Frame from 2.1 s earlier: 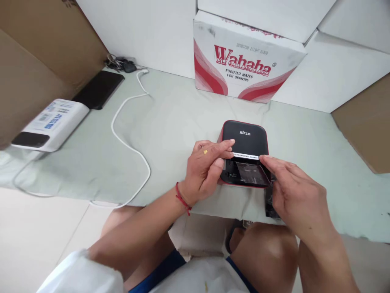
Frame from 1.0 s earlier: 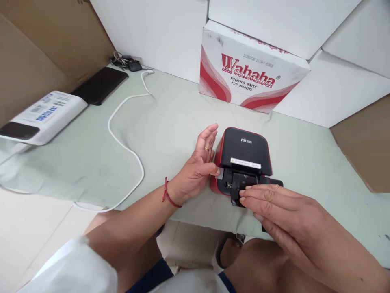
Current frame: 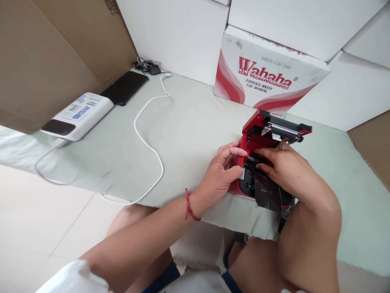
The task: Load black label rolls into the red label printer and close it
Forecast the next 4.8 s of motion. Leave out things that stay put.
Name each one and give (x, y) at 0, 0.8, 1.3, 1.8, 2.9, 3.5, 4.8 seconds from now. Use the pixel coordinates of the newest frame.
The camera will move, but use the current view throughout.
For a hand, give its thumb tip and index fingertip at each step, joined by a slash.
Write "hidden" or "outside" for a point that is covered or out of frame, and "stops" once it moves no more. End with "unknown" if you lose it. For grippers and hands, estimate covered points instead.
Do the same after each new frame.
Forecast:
black label roll: (258, 163) (307, 182) (282, 216) stops
black label roll: (285, 216) (285, 216) (299, 194) outside (263, 163) (279, 190) (276, 189)
left hand: (243, 175)/(246, 157) (243, 173)/(237, 159) (244, 174)/(237, 160) (235, 171)/(235, 160) (260, 204)/(272, 205) (259, 208)/(273, 206) (235, 172)/(236, 137)
right hand: (260, 161)/(252, 158) (302, 175)/(294, 171) (297, 190)/(287, 180) outside/(355, 240) (330, 137)/(317, 125) (303, 178)/(281, 168) (289, 209)/(260, 191)

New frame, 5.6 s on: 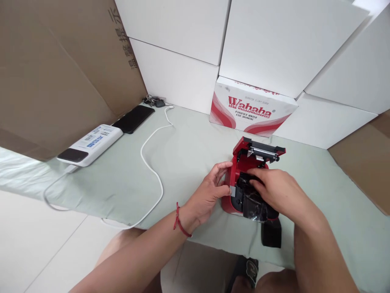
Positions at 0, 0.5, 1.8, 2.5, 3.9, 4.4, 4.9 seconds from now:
black label roll: (271, 230) (271, 230) (255, 178) (248, 186) (261, 204) (259, 207) (254, 194)
black label roll: (250, 182) (285, 186) (297, 208) stops
left hand: (232, 193)/(234, 166) (234, 194)/(233, 173) (240, 233)/(263, 216) (245, 223)/(266, 223) (233, 191)/(238, 167) (233, 193)/(232, 156) (234, 193)/(234, 156)
right hand: (257, 179)/(247, 177) (287, 187)/(278, 178) (258, 178)/(248, 170) (272, 155)/(271, 139) (277, 200)/(262, 192) (276, 224)/(253, 213) unknown

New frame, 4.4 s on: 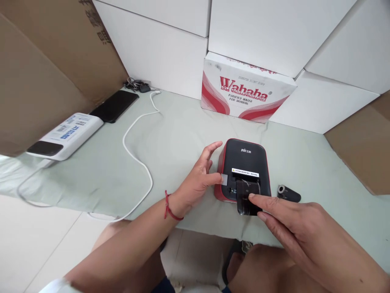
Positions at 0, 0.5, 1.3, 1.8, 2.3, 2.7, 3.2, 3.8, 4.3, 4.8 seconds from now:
black label roll: (248, 196) (246, 182) (244, 164) (284, 202) (258, 226) stops
black label roll: (289, 194) (289, 194) (289, 194) (289, 192) (289, 192) (296, 214) (240, 165) (238, 168) (250, 189) (249, 176)
left hand: (223, 181)/(223, 143) (225, 181)/(226, 143) (215, 173)/(212, 162) (208, 188)/(207, 185) (211, 184)/(213, 181) (214, 179)/(216, 177) (234, 203)/(250, 189) (242, 203)/(255, 206) (250, 208)/(259, 204) (219, 166)/(229, 159)

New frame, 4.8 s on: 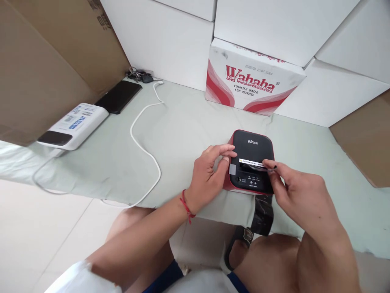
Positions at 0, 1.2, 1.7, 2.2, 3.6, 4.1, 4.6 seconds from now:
red label printer with black lid: (250, 161) (251, 159) (250, 158) (251, 159) (254, 161) (260, 162) (259, 159)
black label roll: (263, 213) (263, 213) (263, 213) (263, 213) (263, 213) (276, 199) (300, 173)
black label roll: (255, 167) (258, 174) (248, 160) (247, 161) (292, 179) (293, 176) (293, 176)
left hand: (226, 156)/(236, 149) (232, 169)/(224, 124) (233, 169)/(232, 133) (232, 168)/(237, 144) (227, 161)/(224, 153) (229, 166)/(232, 159) (229, 172)/(238, 166)
right hand: (276, 171)/(263, 162) (265, 184)/(246, 177) (255, 156)/(244, 154) (250, 156)/(244, 156) (287, 174)/(279, 171) unknown

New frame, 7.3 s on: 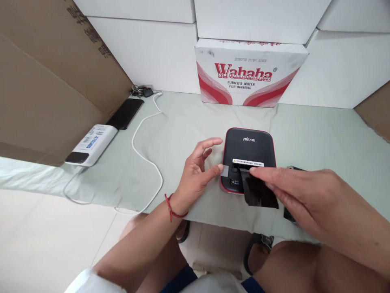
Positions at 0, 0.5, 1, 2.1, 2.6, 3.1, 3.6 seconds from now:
black label roll: (258, 187) (252, 174) (246, 163) (247, 160) stops
left hand: (228, 165)/(222, 143) (232, 169)/(221, 130) (232, 170)/(220, 129) (228, 169)/(227, 151) stops

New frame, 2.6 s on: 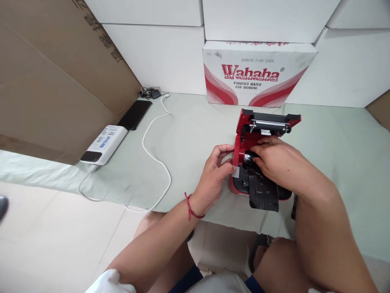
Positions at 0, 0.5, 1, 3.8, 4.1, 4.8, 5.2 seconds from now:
black label roll: (253, 159) (254, 160) (255, 159) (283, 217) stops
black label roll: (294, 208) (294, 208) (294, 208) hidden (296, 169) (258, 152) (255, 164)
left hand: (236, 168)/(234, 150) (236, 169)/(235, 152) (236, 167)/(235, 151) (238, 169)/(234, 156) (238, 169)/(235, 157) (253, 202)/(269, 192) (262, 202)/(273, 201)

